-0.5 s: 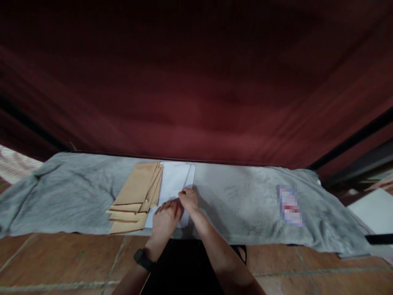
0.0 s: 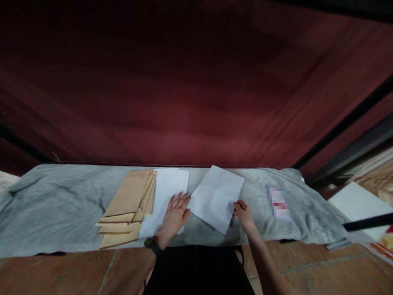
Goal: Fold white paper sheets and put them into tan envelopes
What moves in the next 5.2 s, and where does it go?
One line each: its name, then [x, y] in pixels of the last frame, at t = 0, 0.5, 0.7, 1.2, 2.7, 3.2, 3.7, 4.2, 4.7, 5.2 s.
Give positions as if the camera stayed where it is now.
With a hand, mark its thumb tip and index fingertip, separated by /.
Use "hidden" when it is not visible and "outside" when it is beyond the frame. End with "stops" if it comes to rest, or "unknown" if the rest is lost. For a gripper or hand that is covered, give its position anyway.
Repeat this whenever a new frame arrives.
white paper sheet: [216, 197] [216, 195] [218, 194] [211, 204] stops
left hand: [185, 209]/[189, 199] [180, 202]/[185, 195] [175, 201]/[180, 196] [178, 200]/[177, 194] [216, 201]/[215, 189] [204, 195]/[200, 183] [209, 216]/[208, 203] [199, 221]/[197, 206] [211, 245]/[215, 228] [203, 234]/[211, 226]
right hand: [232, 203]/[233, 206] [232, 199]/[233, 199] [236, 199]/[233, 194] [229, 202]/[225, 200] [217, 207]/[222, 195] [218, 206]/[222, 193] [220, 206]/[218, 195] [221, 212]/[222, 200] [225, 214]/[229, 201] [227, 200]/[231, 193]

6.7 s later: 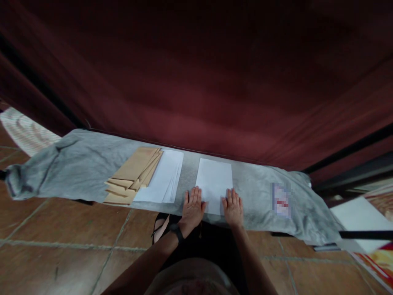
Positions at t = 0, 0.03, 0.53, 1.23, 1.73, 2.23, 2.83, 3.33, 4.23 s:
left hand: [204, 202]/[202, 189] [205, 201]/[202, 189] [214, 197]/[215, 186] [214, 184]/[215, 173] [212, 172]/[209, 163] [218, 182]/[216, 171] [216, 199]/[214, 186] [205, 202]/[203, 188] [209, 180]/[206, 169]
right hand: [225, 201]/[229, 190] [225, 201]/[229, 190] [219, 200]/[222, 189] [222, 186]/[222, 177] [222, 172]/[225, 166] [224, 172]/[227, 166] [218, 185]/[221, 175] [221, 206]/[225, 193] [223, 203]/[224, 192]

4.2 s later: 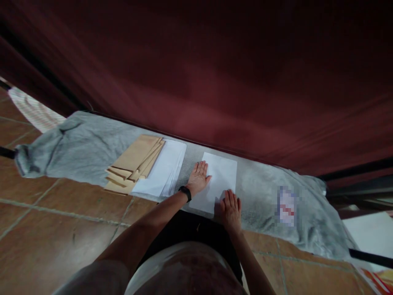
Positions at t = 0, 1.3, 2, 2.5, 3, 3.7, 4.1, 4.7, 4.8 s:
left hand: [210, 176]/[208, 164] [213, 178]/[212, 165] [206, 195]/[205, 181] [208, 201]/[213, 188] [207, 210]/[209, 193] [208, 206]/[210, 192] [206, 206]/[210, 194] [201, 202]/[201, 187] [199, 201]/[199, 186]
right hand: [222, 203]/[225, 191] [215, 192]/[217, 181] [228, 201]/[232, 190] [218, 203]/[221, 191] [224, 207]/[229, 195] [228, 198]/[230, 188] [211, 198]/[214, 188] [230, 202]/[234, 192] [232, 203]/[236, 193]

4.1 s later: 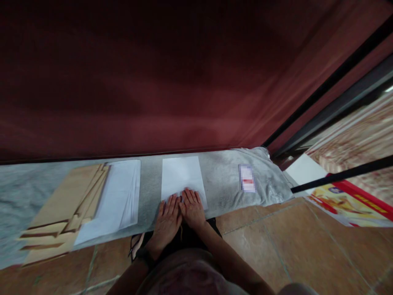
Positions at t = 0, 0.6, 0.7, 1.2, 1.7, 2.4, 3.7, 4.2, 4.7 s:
left hand: [178, 215]/[180, 200] [171, 214]/[167, 198] [169, 214]/[165, 199] [181, 203]/[180, 189] [179, 191]/[177, 179] [180, 173]/[181, 164] [181, 195]/[182, 182] [171, 202]/[168, 190] [164, 205]/[161, 192]
right hand: [181, 204]/[182, 193] [201, 199]/[202, 188] [203, 199]/[204, 188] [190, 200]/[189, 188] [197, 199]/[199, 186] [183, 171]/[183, 165] [185, 192]/[184, 182] [196, 196]/[197, 185] [203, 196]/[205, 185]

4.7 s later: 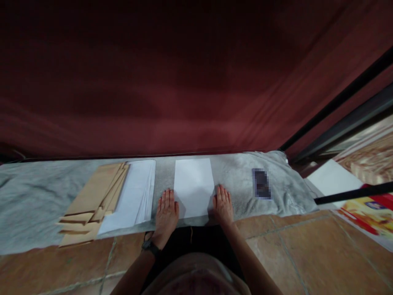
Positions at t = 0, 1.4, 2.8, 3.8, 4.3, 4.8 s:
left hand: [176, 204]/[173, 192] [194, 188]/[196, 178] [186, 171]/[183, 163] [192, 206]/[195, 193] [191, 208]/[188, 194] [190, 209]/[186, 196]
right hand: [214, 199]/[217, 187] [198, 187]/[198, 178] [202, 168]/[204, 161] [195, 202]/[194, 191] [205, 203]/[206, 191] [209, 203]/[211, 190]

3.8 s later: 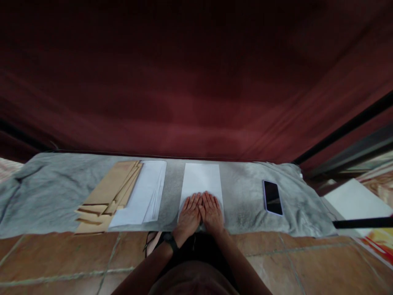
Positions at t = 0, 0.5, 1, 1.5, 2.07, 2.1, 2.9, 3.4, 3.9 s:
left hand: [199, 211]/[203, 198] [198, 213]/[196, 199] [196, 214]/[193, 200] [199, 217]/[197, 202] [197, 216]/[196, 202] [197, 216]/[195, 202] [186, 205]/[184, 195] [182, 211]/[179, 195] [175, 203]/[177, 196]
right hand: [202, 207]/[202, 196] [212, 210]/[214, 197] [216, 210]/[219, 197] [208, 214]/[208, 201] [215, 214]/[216, 201] [216, 214]/[217, 201] [223, 213]/[223, 204] [230, 214]/[223, 206] [220, 203]/[217, 200]

